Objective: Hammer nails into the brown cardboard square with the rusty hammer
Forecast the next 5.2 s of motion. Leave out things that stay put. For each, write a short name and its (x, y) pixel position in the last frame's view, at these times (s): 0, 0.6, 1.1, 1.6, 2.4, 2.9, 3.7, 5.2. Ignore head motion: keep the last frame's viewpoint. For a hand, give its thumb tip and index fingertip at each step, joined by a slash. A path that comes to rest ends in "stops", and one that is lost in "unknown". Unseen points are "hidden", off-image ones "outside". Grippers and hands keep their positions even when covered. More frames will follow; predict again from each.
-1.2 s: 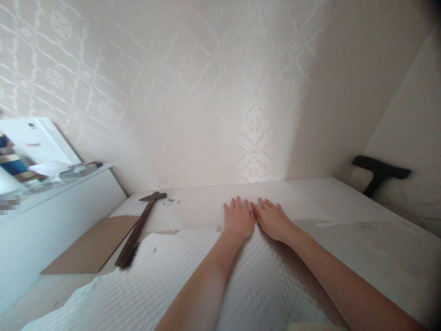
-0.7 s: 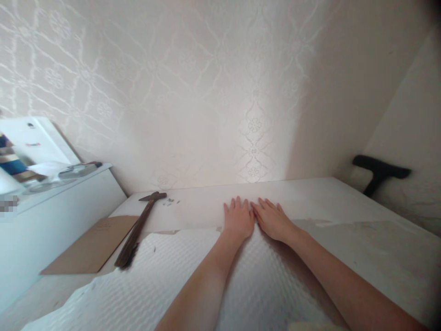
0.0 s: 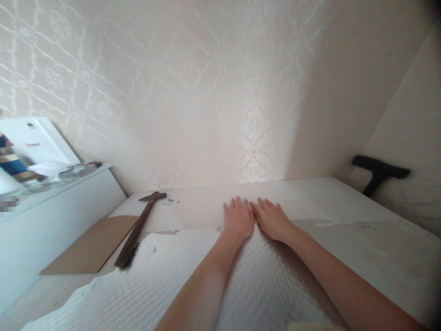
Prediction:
brown cardboard square: (94, 243) (94, 243) (94, 243) (77, 248) (87, 240) (140, 199) (236, 207) (249, 209)
right hand: (257, 214)/(251, 203) (255, 213)/(251, 204) (259, 217)/(254, 207) (263, 225)/(258, 215) (263, 226)/(258, 217) (263, 226)/(257, 217) (268, 225)/(264, 206) (251, 213)/(254, 202)

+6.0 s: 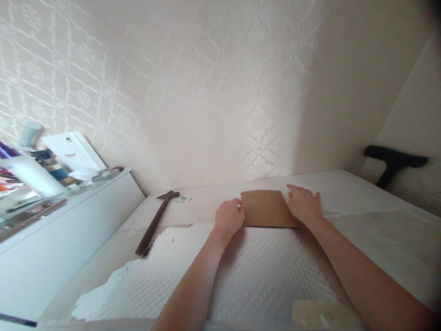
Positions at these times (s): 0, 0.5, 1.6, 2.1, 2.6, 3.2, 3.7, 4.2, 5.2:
rusty hammer: (156, 219) (156, 219) (156, 219) (156, 219) (156, 219) (156, 219) (156, 219) (156, 219) (161, 212)
small metal nail: hidden hidden hidden hidden hidden hidden hidden (207, 190) (233, 201)
left hand: (240, 205)/(242, 206) (242, 208)/(243, 203) (235, 210)/(236, 203) (173, 208)/(177, 205) (190, 199)/(190, 198) (187, 199)/(189, 198) (187, 200)/(187, 200) (205, 192)/(207, 192) (172, 206)/(164, 201)
right hand: (293, 196)/(287, 187) (285, 194)/(282, 190) (273, 199)/(273, 197) stops

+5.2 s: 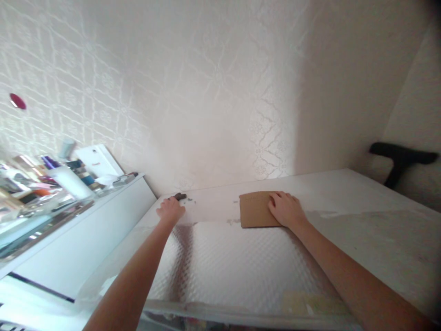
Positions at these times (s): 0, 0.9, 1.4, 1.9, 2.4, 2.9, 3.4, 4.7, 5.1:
rusty hammer: (170, 211) (182, 198) (278, 195) (290, 201) (305, 204) (306, 202) (312, 207) (289, 190) (279, 196)
small metal nail: (235, 201) hidden hidden hidden hidden (236, 197) (243, 196) (246, 197) (246, 199)
left hand: (180, 207)/(173, 202) (182, 201)/(176, 207) (269, 189)/(279, 204) (254, 189)/(255, 196) (232, 198)/(234, 194) (234, 197)/(236, 198) (243, 197)/(246, 196) (244, 200)/(245, 195) (244, 201)/(244, 193)
right hand: (272, 200)/(271, 198) (271, 200)/(270, 199) (275, 183)/(271, 196) (282, 189)/(284, 197) (294, 192)/(295, 194) (302, 194)/(302, 187) (268, 207)/(264, 201) (287, 191)/(280, 180) (280, 198)/(265, 189)

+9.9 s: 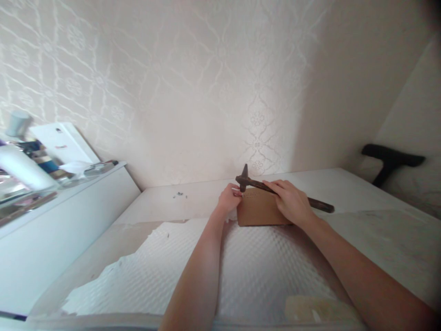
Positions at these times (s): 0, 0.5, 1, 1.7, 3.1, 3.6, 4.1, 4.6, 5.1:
left hand: (241, 200)/(240, 190) (240, 200)/(240, 191) (238, 196)/(237, 192) (250, 208)/(242, 193) stops

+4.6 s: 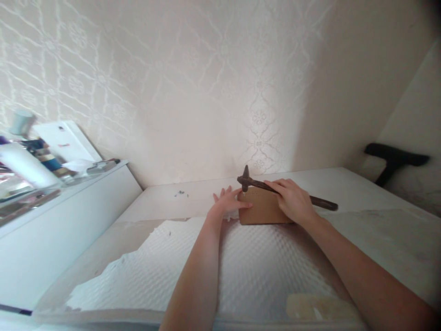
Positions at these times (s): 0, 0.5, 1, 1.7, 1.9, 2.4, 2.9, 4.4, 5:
rusty hammer: (281, 191) (281, 192) (283, 191) (290, 189) (280, 190) (280, 190) (275, 190) (287, 190) (282, 189)

